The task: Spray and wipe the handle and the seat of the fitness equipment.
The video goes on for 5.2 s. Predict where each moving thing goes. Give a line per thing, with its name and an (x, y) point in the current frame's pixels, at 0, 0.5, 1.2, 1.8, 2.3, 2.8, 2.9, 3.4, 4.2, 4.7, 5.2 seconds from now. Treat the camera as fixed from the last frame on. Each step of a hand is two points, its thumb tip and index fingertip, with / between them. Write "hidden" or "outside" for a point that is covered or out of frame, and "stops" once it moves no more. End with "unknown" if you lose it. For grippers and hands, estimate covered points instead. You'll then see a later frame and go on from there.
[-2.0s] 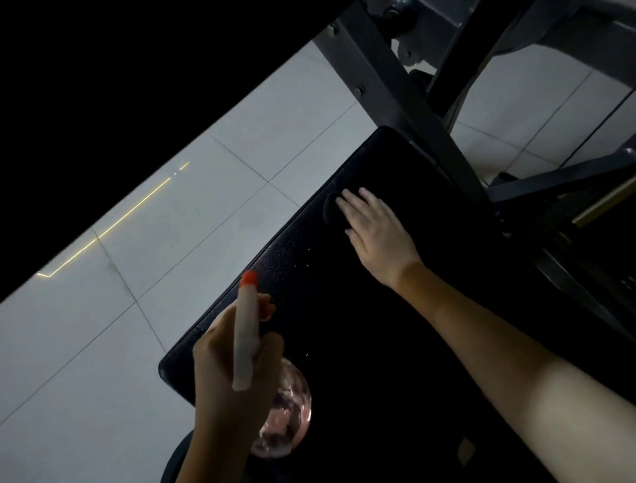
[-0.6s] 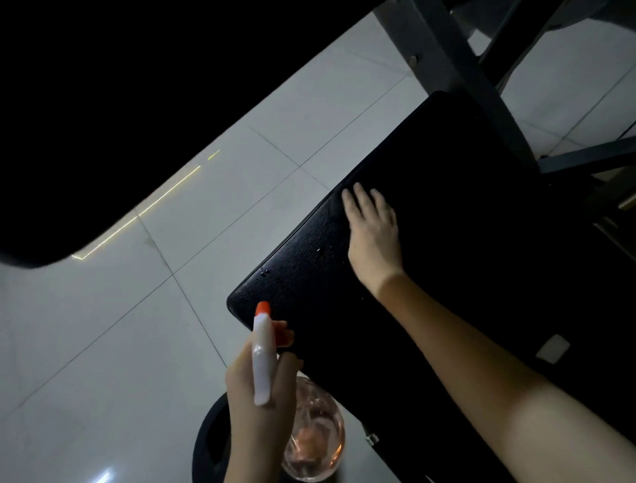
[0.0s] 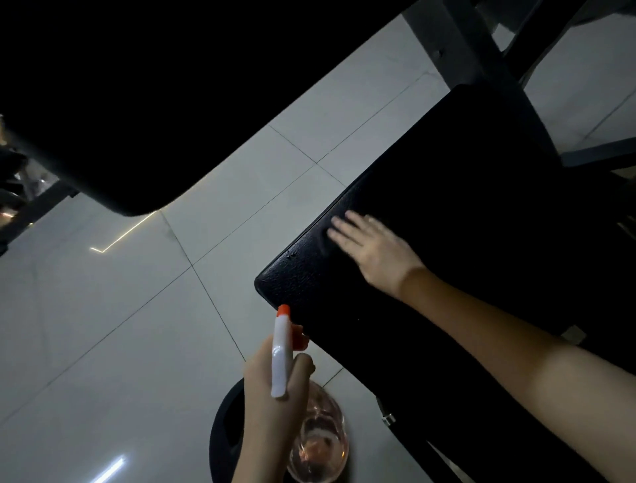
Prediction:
pink spray bottle with white and red trigger head: (306, 406) (294, 415) (283, 444) (290, 473) outside (336, 476) (340, 479) outside outside outside outside
small black wiping cloth: (342, 235) (326, 228) (301, 279) (300, 294) (389, 298) (401, 283) (400, 284) (404, 287) (392, 305) (381, 321) (375, 331)
left hand: (304, 359)/(322, 324) (294, 365)/(305, 342) (282, 392)/(286, 379) (290, 420)/(296, 388) (326, 434)/(331, 407) (351, 403)/(349, 407) (355, 405)/(354, 411) (409, 454)/(413, 466) (369, 437)/(365, 426) (356, 437)/(357, 402) (345, 438)/(350, 404)
right hand: (363, 251)/(338, 231) (339, 254)/(322, 223) (323, 290)/(293, 276) (315, 316)/(295, 287) (407, 315)/(385, 289) (420, 299)/(399, 272) (419, 299)/(397, 272) (425, 298)/(399, 271) (413, 320)/(396, 295) (400, 333)/(382, 309) (385, 348)/(378, 321)

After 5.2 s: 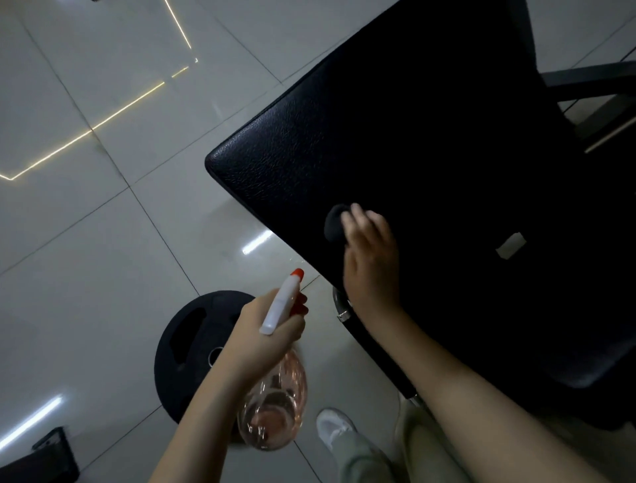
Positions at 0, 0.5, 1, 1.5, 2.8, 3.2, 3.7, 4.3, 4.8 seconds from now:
pink spray bottle with white and red trigger head: (278, 368) (282, 373) (294, 382) (291, 388) (298, 392) (310, 390) (328, 362) (326, 268) (368, 170)
small black wiping cloth: (342, 224) (337, 225) (370, 208) (437, 278) (386, 314) (402, 274) (411, 272) (455, 254) (458, 254)
left hand: (306, 315)/(313, 285) (315, 323)/(317, 302) (325, 328)/(327, 326) (325, 338)/(332, 322) (328, 344)/(331, 328) (343, 338)/(341, 329) (370, 300)/(357, 310) (371, 228)/(372, 233) (428, 131)/(418, 139)
right hand: (351, 240)/(347, 214) (347, 245)/(343, 210) (378, 228)/(382, 198) (419, 288)/(448, 259) (399, 329)/(381, 298) (418, 290)/(405, 261) (406, 298)/(409, 252) (441, 260)/(460, 235) (433, 268)/(464, 230)

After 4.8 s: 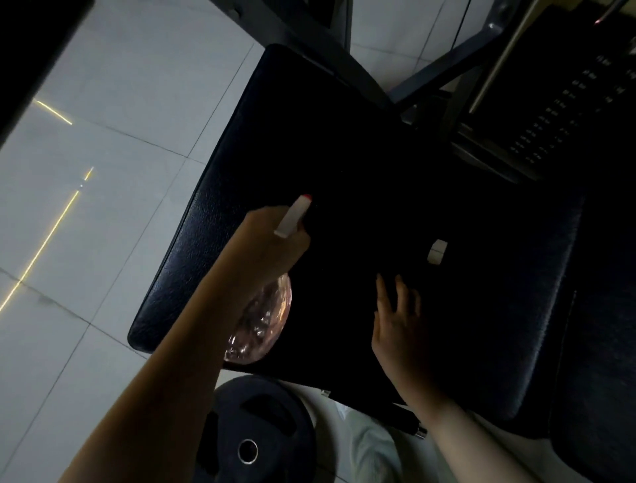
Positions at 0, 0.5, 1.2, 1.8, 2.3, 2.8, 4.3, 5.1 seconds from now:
pink spray bottle with white and red trigger head: (268, 291) (264, 235) (229, 263) (218, 260) (227, 261) (230, 256) (273, 170) (276, 172)
small black wiping cloth: (390, 295) (390, 295) (350, 259) (349, 278) (340, 255) (334, 224) (340, 178) (352, 117)
left hand: (303, 232)/(299, 240) (294, 177)/(292, 180) (238, 224)/(247, 210) (217, 220)/(231, 182) (223, 219)/(219, 219) (228, 205)/(217, 220) (276, 118)/(275, 125) (286, 130)/(277, 135)
right hand: (377, 314)/(384, 275) (375, 314)/(384, 274) (338, 272)/(348, 242) (337, 296)/(335, 264) (339, 273)/(331, 242) (337, 238)/(335, 208) (342, 193)/(335, 167) (353, 136)/(354, 111)

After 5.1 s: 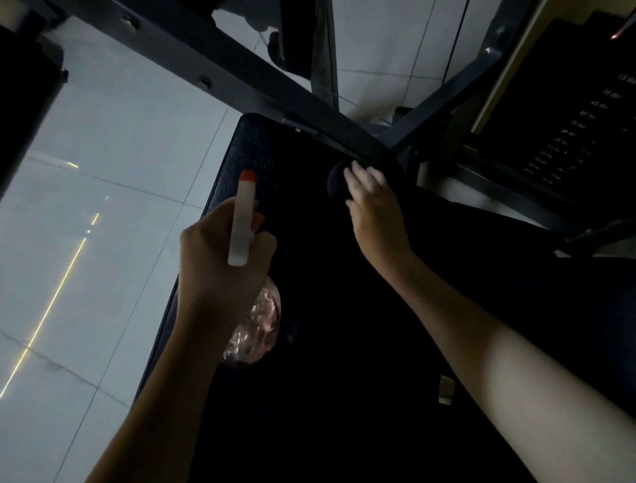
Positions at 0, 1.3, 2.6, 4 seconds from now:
pink spray bottle with white and red trigger head: (254, 291) (290, 295) (259, 367) (256, 363)
small black wiping cloth: (345, 180) (499, 247) (425, 273) (356, 364)
left hand: (261, 238)/(252, 242) (352, 265)/(348, 268) (319, 314)/(322, 306) (314, 304)/(307, 303)
right hand: (348, 201)/(347, 173) (480, 244)/(471, 220) (408, 279)/(422, 247) (343, 380)/(344, 343)

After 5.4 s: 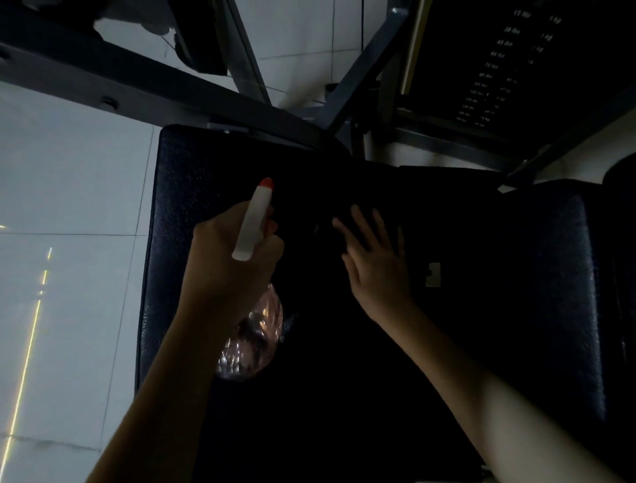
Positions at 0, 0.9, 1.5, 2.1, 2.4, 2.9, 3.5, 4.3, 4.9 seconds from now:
pink spray bottle with white and red trigger head: (254, 303) (272, 303) (323, 282) (328, 277) (309, 266) (305, 262) (309, 263) (311, 270) (338, 291)
small black wiping cloth: (343, 235) (392, 195) (487, 134) (465, 156) (402, 198) (360, 195) (393, 222) (429, 188) (473, 216)
left hand: (276, 237)/(274, 233) (299, 234)/(300, 241) (375, 227)/(364, 230) (382, 221)/(371, 224) (347, 203)/(347, 208) (339, 195)/(330, 199) (341, 196)/(336, 206) (347, 207)/(345, 209) (376, 238)/(375, 218)
right hand: (343, 250)/(336, 215) (374, 208)/(376, 190) (487, 134)/(500, 107) (467, 153)/(478, 131) (378, 210)/(391, 183) (343, 211)/(344, 182) (377, 237)/(377, 206) (419, 197)/(432, 168) (455, 244)/(451, 208)

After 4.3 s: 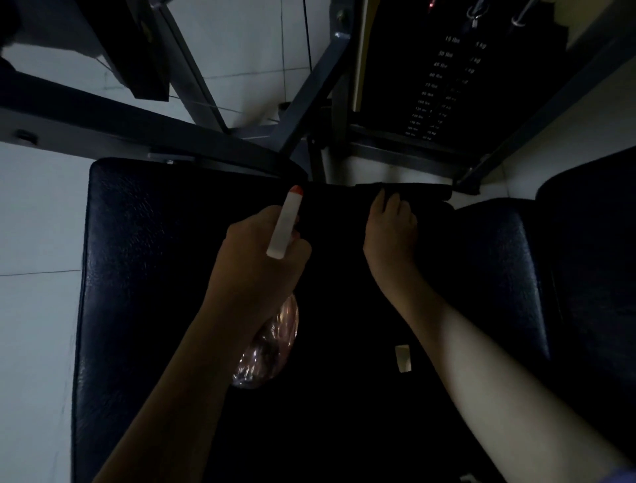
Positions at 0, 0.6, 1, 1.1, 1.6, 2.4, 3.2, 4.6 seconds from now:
pink spray bottle with white and red trigger head: (271, 311) (302, 333) (301, 349) (344, 371) (419, 424) outside (375, 419) (346, 410)
small black wiping cloth: (388, 206) (431, 234) (595, 230) (587, 228) (614, 214) (607, 240) (586, 252) (434, 229)
left hand: (304, 240)/(302, 242) (336, 272)/(334, 249) (401, 329)/(393, 301) (418, 332)/(415, 283) (473, 368)/(476, 333) (461, 462)/(471, 432) (415, 349)/(408, 342) (372, 345)/(372, 324)
right hand: (379, 215)/(389, 186) (417, 263)/(410, 227) (579, 280)/(574, 224) (574, 283)/(573, 226) (623, 258)/(622, 198) (609, 270)/(608, 219) (582, 274)/(573, 231) (412, 252)/(402, 205)

